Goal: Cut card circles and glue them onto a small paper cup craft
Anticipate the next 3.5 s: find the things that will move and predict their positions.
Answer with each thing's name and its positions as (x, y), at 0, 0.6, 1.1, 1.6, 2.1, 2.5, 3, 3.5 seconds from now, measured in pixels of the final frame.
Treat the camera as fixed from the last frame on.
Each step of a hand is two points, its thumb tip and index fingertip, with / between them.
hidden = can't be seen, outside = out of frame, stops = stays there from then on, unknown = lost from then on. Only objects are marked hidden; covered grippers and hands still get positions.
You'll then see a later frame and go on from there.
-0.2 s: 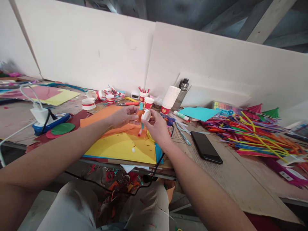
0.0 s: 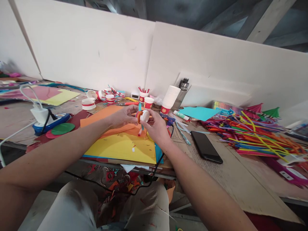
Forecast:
small white paper cup piece: (145, 116) (146, 114) (144, 116) (144, 116) (141, 111) (141, 112) (141, 114) (143, 116)
left hand: (139, 121)/(142, 112) (141, 122)/(143, 109) (141, 123)/(142, 110) (142, 123)/(144, 111) (136, 110)/(143, 108) (137, 111)/(143, 110) (139, 117)/(144, 108) (140, 123)/(145, 109)
right hand: (141, 121)/(144, 110) (143, 117)/(147, 108) (141, 118)/(144, 112) (142, 116)/(143, 114) (147, 114)/(145, 110) (146, 118)/(144, 119) (147, 119)/(143, 123) (141, 123)/(144, 110)

